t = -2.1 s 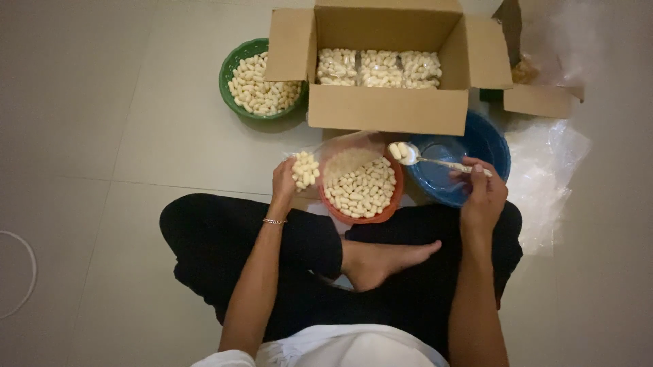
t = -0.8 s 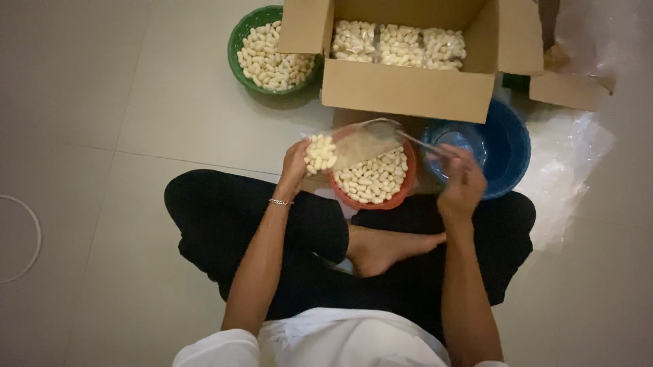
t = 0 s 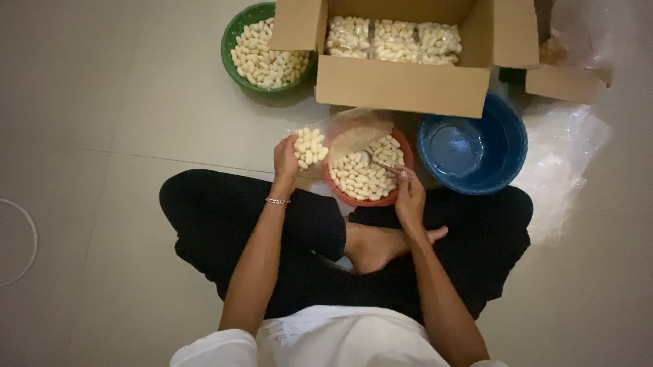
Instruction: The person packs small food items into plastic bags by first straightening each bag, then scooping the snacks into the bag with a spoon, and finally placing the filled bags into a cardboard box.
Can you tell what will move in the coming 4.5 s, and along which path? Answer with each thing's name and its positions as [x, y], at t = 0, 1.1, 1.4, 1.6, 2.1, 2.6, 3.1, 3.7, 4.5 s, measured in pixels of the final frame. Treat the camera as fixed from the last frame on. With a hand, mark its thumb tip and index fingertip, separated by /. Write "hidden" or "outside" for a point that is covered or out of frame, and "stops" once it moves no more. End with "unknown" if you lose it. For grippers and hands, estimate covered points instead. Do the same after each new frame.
clear plastic bag of snacks: [333, 140] [338, 150] [350, 162] [350, 156] [331, 139] [329, 144] [320, 136] [332, 142] [353, 166]
metal spoon: [381, 164] [445, 151] [382, 154] [378, 147] [426, 163] [393, 152] [388, 161] [407, 164] [389, 157]
left hand: [295, 133]/[297, 138] [303, 135]/[303, 138] [316, 145]/[317, 149] [318, 143]/[320, 152] [290, 134]/[297, 138] [292, 139]/[302, 140] [286, 132]/[286, 132] [292, 133]/[292, 133] [327, 146]/[327, 150]
right hand: [402, 173]/[394, 166] [491, 168]/[475, 159] [418, 161]/[405, 153] [404, 169]/[397, 156] [455, 187]/[445, 180] [404, 168]/[399, 157] [411, 172]/[402, 165] [444, 174]/[430, 168] [416, 163]/[408, 157]

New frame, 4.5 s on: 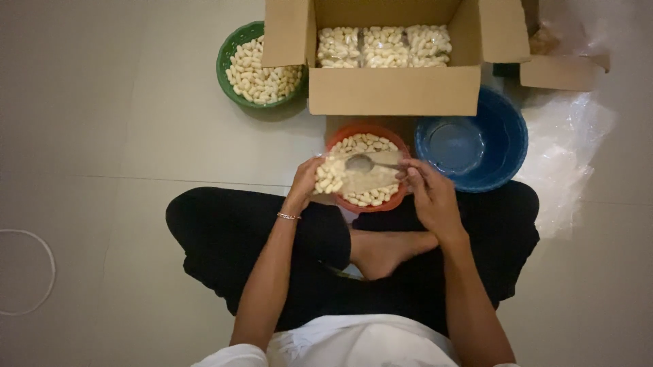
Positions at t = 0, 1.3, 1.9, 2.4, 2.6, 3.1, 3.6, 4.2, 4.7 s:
clear plastic bag of snacks: [350, 174] [327, 147] [335, 152] [342, 158] [343, 159] [347, 162] [347, 167] [348, 175] [348, 177]
metal spoon: [382, 165] [376, 168] [408, 167] [440, 153] [417, 155] [388, 153] [371, 160] [352, 177] [353, 178]
left hand: [322, 156]/[323, 159] [289, 146]/[294, 150] [296, 147]/[298, 152] [306, 147]/[308, 153] [308, 147]/[311, 153] [313, 150]/[315, 159] [312, 151]/[316, 156] [315, 153]/[324, 157] [317, 167]/[327, 156]
right hand: [409, 170]/[401, 164] [403, 172]/[392, 168] [442, 175]/[429, 171] [489, 164]/[472, 157] [458, 159]/[444, 155] [428, 152]/[415, 148] [415, 171]/[400, 161] [379, 181]/[373, 175] [389, 186]/[380, 185]

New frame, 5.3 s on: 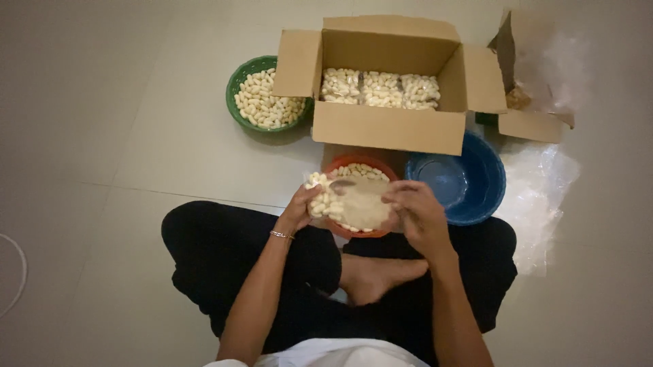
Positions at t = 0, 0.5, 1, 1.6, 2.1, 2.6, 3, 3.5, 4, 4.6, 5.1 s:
clear plastic bag of snacks: [345, 200] [347, 200] [330, 176] [314, 172] [312, 169] [314, 171] [317, 168] stops
metal spoon: [363, 188] [361, 193] [435, 182] [381, 194] [382, 193] [375, 192] [369, 193] [368, 195] [379, 190] [370, 193] [372, 198]
left hand: [318, 188]/[324, 181] [313, 171]/[325, 177] [287, 166]/[296, 168] [276, 170]/[281, 169] [275, 169]/[279, 169] [276, 170]/[281, 171] [280, 168]/[285, 169] stops
right hand: [395, 208]/[385, 199] [388, 205]/[386, 199] [474, 205]/[460, 197] [395, 204]/[388, 196] [411, 202]/[401, 196] [391, 203]/[385, 196] [392, 200]/[381, 194] [390, 202]/[380, 197] [402, 200]/[392, 193] [392, 203]/[383, 198] [389, 204]/[381, 199]

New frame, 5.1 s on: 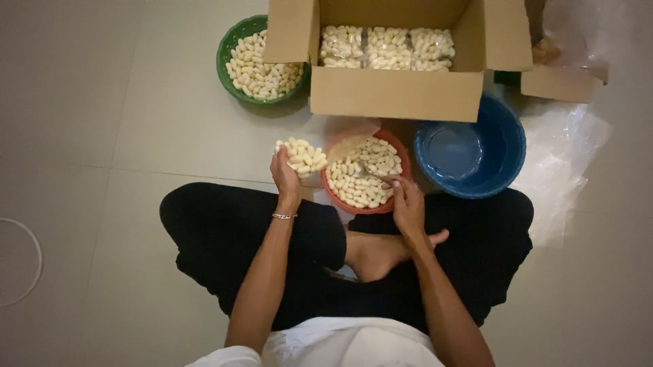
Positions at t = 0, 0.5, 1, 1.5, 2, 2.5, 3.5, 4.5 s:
clear plastic bag of snacks: [323, 146] [322, 148] [331, 151] [349, 162] [350, 163] [345, 160] [348, 182] [338, 155]
metal spoon: [377, 176] [383, 174] [436, 154] [417, 151] [408, 148] [435, 151] [359, 168] [404, 181]
left hand: [282, 143]/[285, 144] [280, 145]/[284, 145] [292, 143]/[294, 144] [313, 150]/[314, 151] [314, 149]/[313, 149] [306, 148]/[309, 153] [322, 161]/[325, 159] [289, 146]/[310, 143]
right hand: [395, 183]/[387, 177] [412, 182]/[402, 175] [480, 162]/[463, 156] [459, 153]/[443, 150] [449, 149]/[432, 144] [482, 158]/[466, 151] [394, 178]/[387, 171] [433, 193]/[422, 184]

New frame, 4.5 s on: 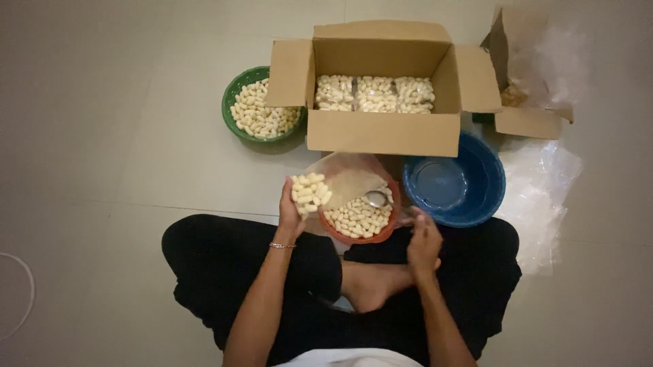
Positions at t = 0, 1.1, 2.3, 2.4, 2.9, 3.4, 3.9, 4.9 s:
clear plastic bag of snacks: [332, 185] [325, 186] [311, 182] [311, 183] [314, 182] [313, 183] [327, 185] [346, 196]
metal spoon: [394, 207] [389, 203] [375, 206] [381, 204] [371, 193] [373, 196] [421, 172] [366, 182]
left hand: [286, 176]/[305, 173] [288, 193]/[293, 182] [269, 185]/[281, 184] [269, 185]/[279, 184] [271, 185]/[280, 185] [271, 184]/[280, 183] [286, 180]/[291, 182] [310, 179]/[324, 185]
right hand: [421, 217]/[411, 209] [404, 214]/[397, 206] [403, 213]/[393, 207] [407, 213]/[392, 210] [389, 201]/[381, 195] [399, 204]/[389, 197] [459, 182]/[444, 174] [398, 184]/[387, 180]

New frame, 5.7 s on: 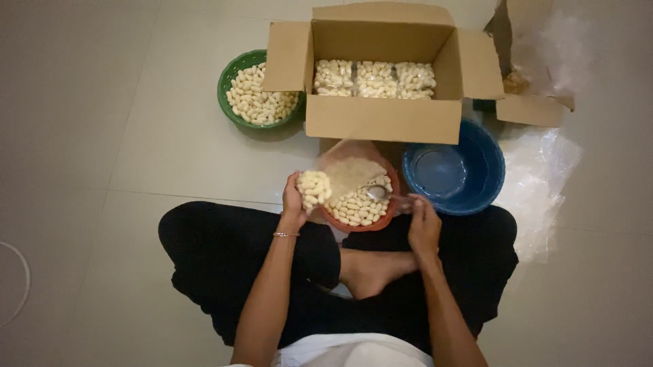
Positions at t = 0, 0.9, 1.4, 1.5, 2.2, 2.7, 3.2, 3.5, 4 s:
clear plastic bag of snacks: [333, 178] [321, 173] [310, 164] [311, 165] [309, 169] [314, 172] [331, 173] [336, 176] [343, 182]
metal spoon: [395, 197] [385, 198] [401, 182] [399, 179] [375, 183] [398, 181] [433, 162] [424, 160] [398, 164]
left hand: [295, 171]/[307, 172] [288, 170]/[302, 171] [282, 171]/[293, 170] [283, 170]/[293, 170] [281, 169]/[291, 170] [283, 172]/[289, 171] [297, 169]/[298, 167] [299, 168]/[303, 166] [311, 169]/[314, 167]
right hand: [416, 203]/[407, 195] [409, 201]/[397, 195] [423, 198]/[414, 189] [416, 193]/[408, 183] [394, 187]/[385, 181] [427, 189]/[416, 182] [483, 171]/[465, 167] [475, 165]/[455, 160] [439, 161]/[422, 158]

